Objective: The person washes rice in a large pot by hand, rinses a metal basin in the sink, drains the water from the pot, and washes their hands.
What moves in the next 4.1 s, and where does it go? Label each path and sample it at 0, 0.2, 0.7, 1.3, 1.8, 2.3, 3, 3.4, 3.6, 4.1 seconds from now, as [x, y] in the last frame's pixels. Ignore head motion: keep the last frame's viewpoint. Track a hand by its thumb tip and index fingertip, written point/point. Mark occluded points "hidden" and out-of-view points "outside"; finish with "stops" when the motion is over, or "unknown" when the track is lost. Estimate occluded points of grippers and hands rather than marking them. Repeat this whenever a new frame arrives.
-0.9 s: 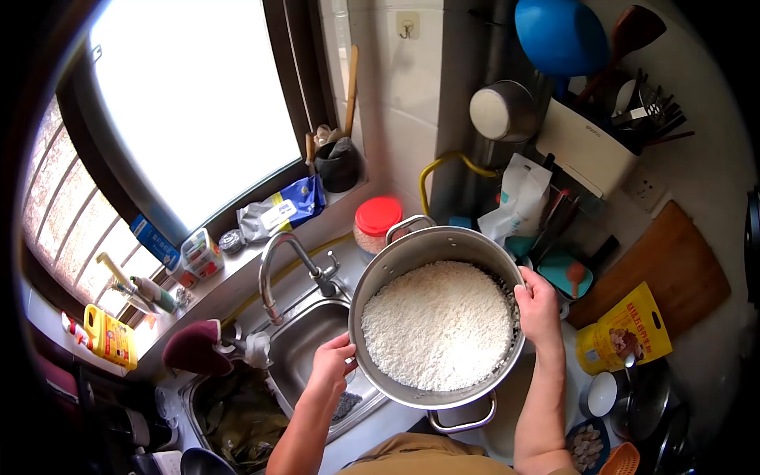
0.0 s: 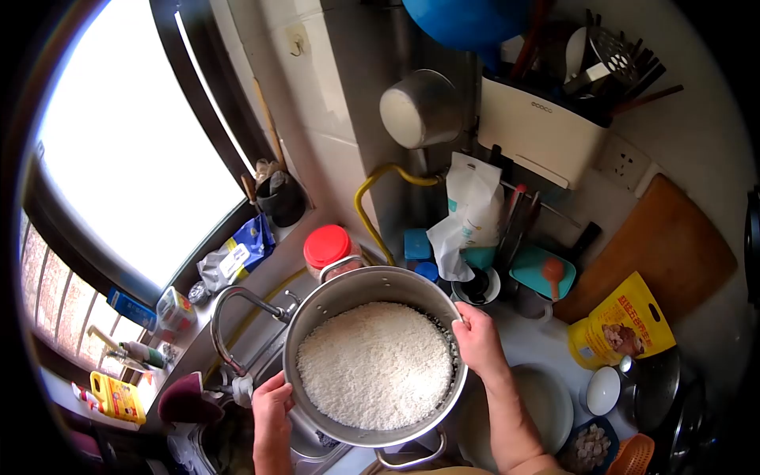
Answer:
large steel pot of rice: [375, 355] [394, 346] stops
maroon cloth: [186, 400] [186, 400] [186, 400] [186, 400] [154, 413] [173, 460] [210, 441] [181, 399] [181, 404] [166, 413]
left hand: [292, 386]/[294, 370] [312, 376]/[314, 361] [264, 389]/[253, 393] [263, 462]/[259, 444] [161, 441]/[167, 432] [168, 452]/[164, 445] [198, 436]/[204, 433] [158, 385]/[163, 385] [158, 404]/[162, 401] [233, 474]/[230, 462]
right hand: [457, 321]/[452, 310] [474, 309]/[468, 298] [397, 352]/[387, 320] [272, 441]/[263, 428] [150, 406]/[151, 401] outside/[159, 468] [209, 434]/[203, 432] [187, 412]/[183, 391] [205, 420]/[201, 402] [268, 436]/[263, 433]

